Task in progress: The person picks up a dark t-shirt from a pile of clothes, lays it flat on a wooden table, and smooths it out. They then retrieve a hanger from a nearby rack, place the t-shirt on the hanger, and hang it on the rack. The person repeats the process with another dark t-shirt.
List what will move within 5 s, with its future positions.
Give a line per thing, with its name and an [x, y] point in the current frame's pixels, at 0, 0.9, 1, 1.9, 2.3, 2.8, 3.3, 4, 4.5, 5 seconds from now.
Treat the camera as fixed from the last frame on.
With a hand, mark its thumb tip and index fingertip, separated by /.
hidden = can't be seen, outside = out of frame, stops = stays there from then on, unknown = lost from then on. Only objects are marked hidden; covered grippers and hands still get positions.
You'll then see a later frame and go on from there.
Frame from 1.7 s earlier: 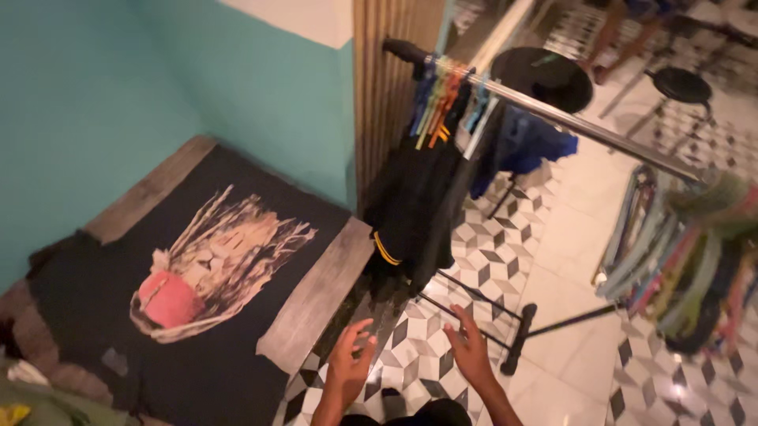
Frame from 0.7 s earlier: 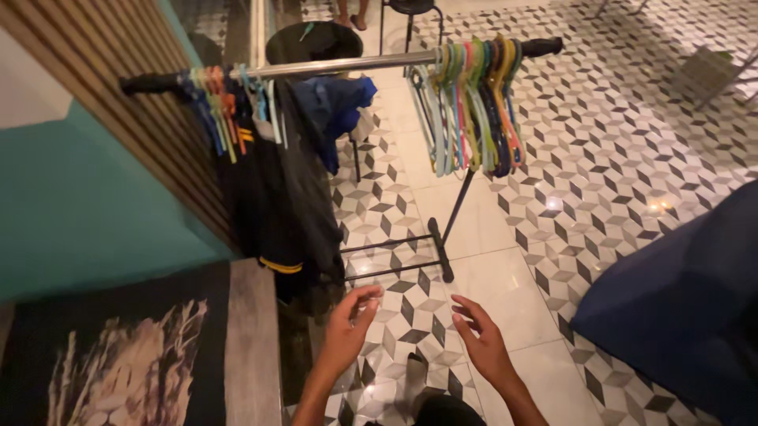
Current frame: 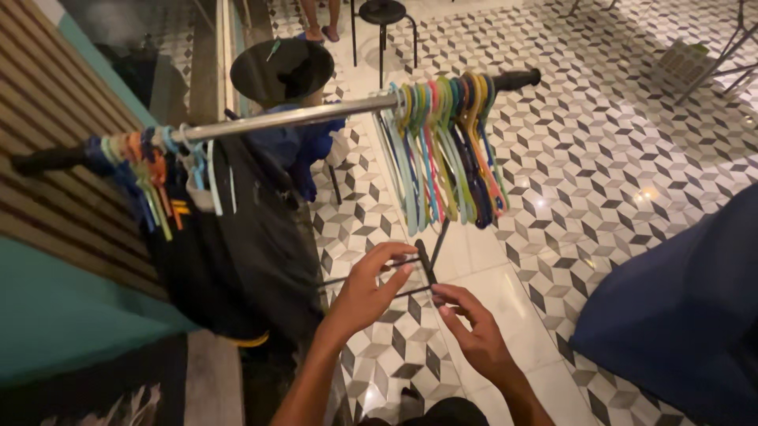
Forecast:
light blue plastic hanger: [398, 168] [398, 168] [398, 168] [398, 168] [408, 170] [411, 170] [409, 193] [451, 232] [474, 247] [436, 259]
left hand: [410, 270]/[413, 251] [406, 164]/[401, 162] [407, 157]/[400, 154] [410, 156]/[407, 163] [409, 149]/[408, 158] [414, 154]/[411, 160] [430, 204]/[424, 204] [444, 247]/[435, 211] [450, 265]/[439, 206] [416, 271]/[409, 226]
right hand: [444, 309]/[435, 288] [468, 226]/[459, 207] [464, 223]/[455, 206] [437, 237]/[434, 227] [434, 240]/[430, 231] [425, 247]/[427, 232] [423, 257]/[431, 242] [507, 275]/[498, 272] [544, 280]/[533, 281] [512, 277]/[501, 280]

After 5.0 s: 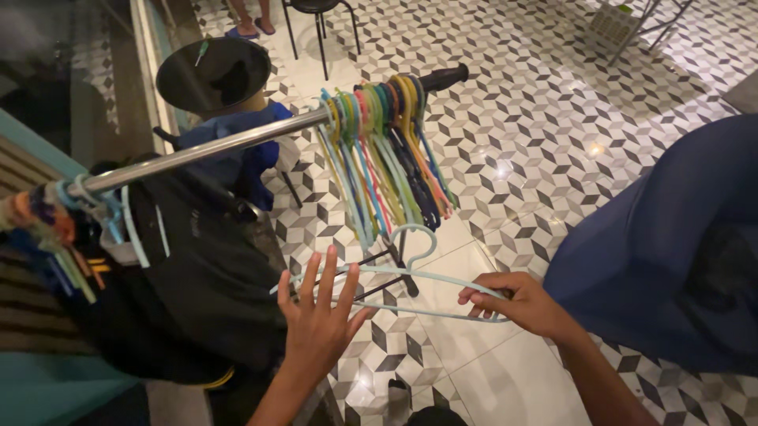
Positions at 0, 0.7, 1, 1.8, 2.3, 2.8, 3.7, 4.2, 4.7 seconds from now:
light blue plastic hanger: [394, 288] [314, 340] [283, 362] outside outside outside outside outside outside
left hand: [372, 310]/[354, 267] [303, 381]/[262, 334] [287, 411]/[224, 376] outside outside outside outside outside outside
right hand: [474, 297]/[465, 300] [376, 363]/[371, 302] [342, 382]/[321, 312] [318, 411]/[277, 392] outside outside outside outside outside

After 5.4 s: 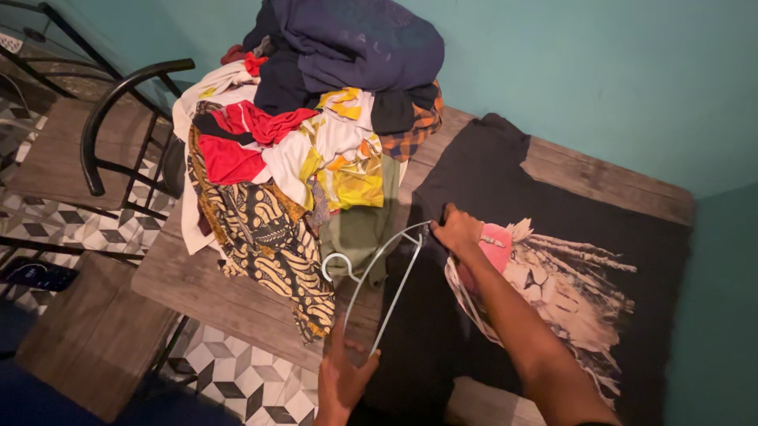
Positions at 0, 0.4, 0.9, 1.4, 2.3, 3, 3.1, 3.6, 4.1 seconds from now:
light blue plastic hanger: [379, 282] [382, 282] [397, 259] [411, 241] [427, 212] stops
left hand: [377, 353]/[342, 312] [376, 352]/[344, 308] [396, 316]/[364, 274] [409, 292]/[380, 254] [430, 257]/[404, 220] [432, 255]/[408, 221] [434, 253]/[412, 221] [398, 255]/[407, 248] [402, 270]/[409, 257]
right hand: [431, 224]/[448, 218] [437, 225]/[444, 221] [441, 224]/[445, 224] [443, 225]/[446, 225] [444, 227]/[447, 226] [434, 225]/[441, 226] [422, 229]/[431, 232] [420, 219]/[423, 225] [418, 217]/[424, 219]

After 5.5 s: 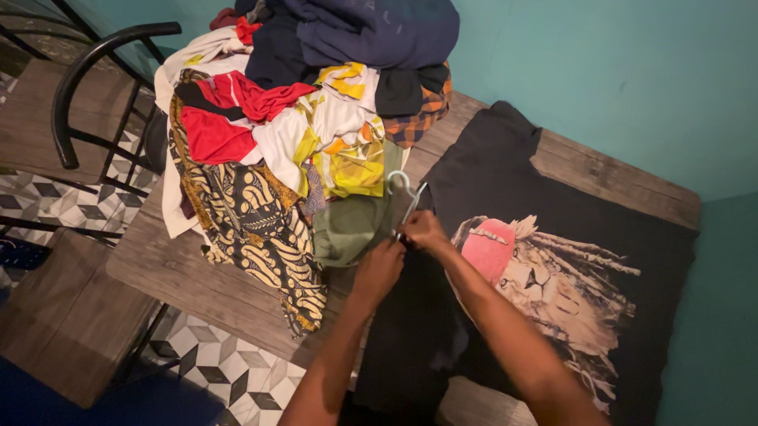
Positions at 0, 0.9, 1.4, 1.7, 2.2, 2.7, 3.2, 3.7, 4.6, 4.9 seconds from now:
light blue plastic hanger: [413, 211] [414, 208] [415, 210] [416, 213] [414, 218] [411, 215] [410, 227] [412, 226] [429, 231] [441, 227]
black lion-print t-shirt: [515, 278] [519, 273] [520, 271] [521, 276] [519, 279] [516, 274] [517, 294] [522, 303] [526, 316] [529, 317]
left hand: [400, 255]/[401, 249] [403, 244]/[393, 248] [405, 254]/[392, 248] [402, 252]/[393, 253] [399, 252]/[395, 250] [405, 249]/[396, 248] [408, 251]/[397, 244] [412, 249]/[404, 256] [427, 259]/[433, 257] [441, 249]/[434, 244]
right hand: [400, 228]/[405, 233] [440, 184]/[448, 171] [439, 184]/[445, 176] [441, 198]/[447, 193] [436, 203]/[447, 194] [405, 214]/[409, 198] [461, 262]/[458, 258] [492, 317]/[487, 311] [494, 339]/[486, 334] [500, 342]/[491, 336]

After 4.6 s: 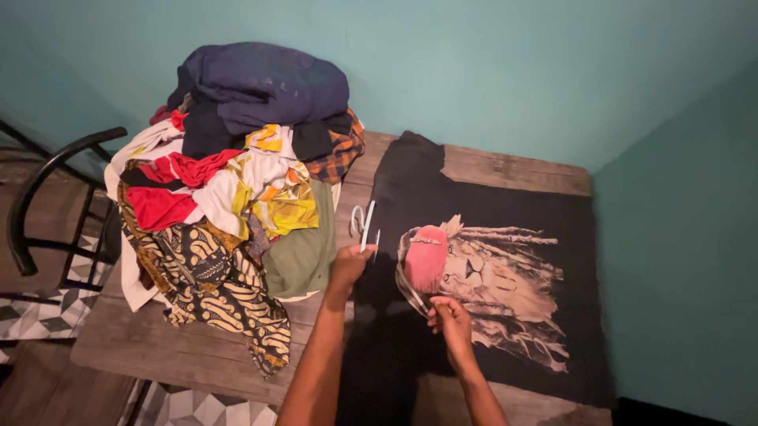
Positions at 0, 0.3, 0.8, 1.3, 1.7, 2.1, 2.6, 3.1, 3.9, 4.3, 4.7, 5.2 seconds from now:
light blue plastic hanger: [367, 227] [370, 216] [399, 218] [401, 221] [386, 258] [394, 262] [539, 253] [653, 398] outside outside outside outside
black lion-print t-shirt: [462, 278] [458, 272] [476, 289] [462, 295] [433, 339] [391, 359] [383, 365] outside outside outside outside outside
left hand: [370, 250]/[376, 249] [373, 232]/[370, 232] [399, 239]/[397, 235] [399, 235]/[406, 225] [390, 278]/[398, 264] [354, 292]/[365, 265] [431, 331]/[419, 291] [421, 405]/[378, 315] [423, 287]/[397, 243] [356, 332]/[307, 264] [293, 265]/[278, 232] [400, 291]/[379, 262]
right hand: [439, 303]/[433, 301] [445, 304]/[437, 301] [455, 324]/[447, 321] [449, 318]/[444, 313] [376, 266]/[392, 252] [383, 247]/[403, 257] [556, 228]/[519, 224] [689, 357]/[619, 365] unknown

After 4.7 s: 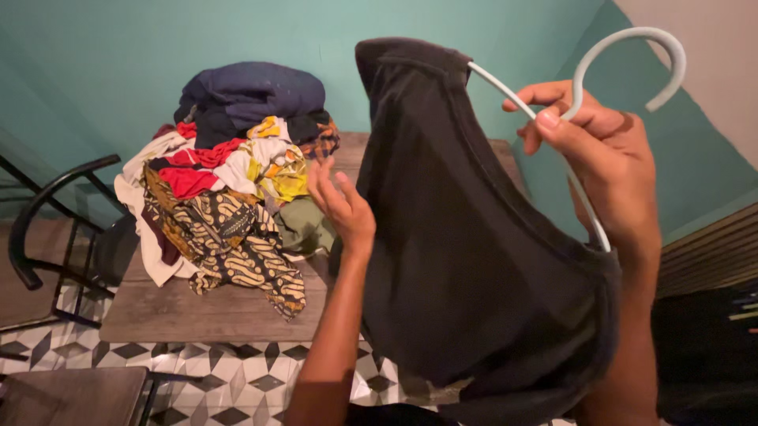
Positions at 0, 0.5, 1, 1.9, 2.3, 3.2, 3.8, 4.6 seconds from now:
light blue plastic hanger: [554, 140] [580, 117] [655, 107] [424, 91] [417, 91] [439, 106] [464, 171] [482, 232]
black lion-print t-shirt: [474, 243] [494, 244] [523, 236] [398, 238] [380, 224] [373, 247] [382, 268] [398, 311]
left hand: [341, 173]/[327, 157] [410, 225]/[394, 197] [360, 276]/[355, 276] [431, 81]/[424, 117] [425, 77]/[419, 121] [444, 93]/[433, 133] [444, 178]/[421, 210] [446, 250]/[432, 247]
right hand: [547, 118]/[526, 137] [589, 92]/[566, 114] [660, 81]/[639, 110] [410, 237]/[426, 193] [412, 225]/[432, 197] [352, 269]/[367, 238] [537, 198]/[574, 169] [530, 221]/[542, 209]

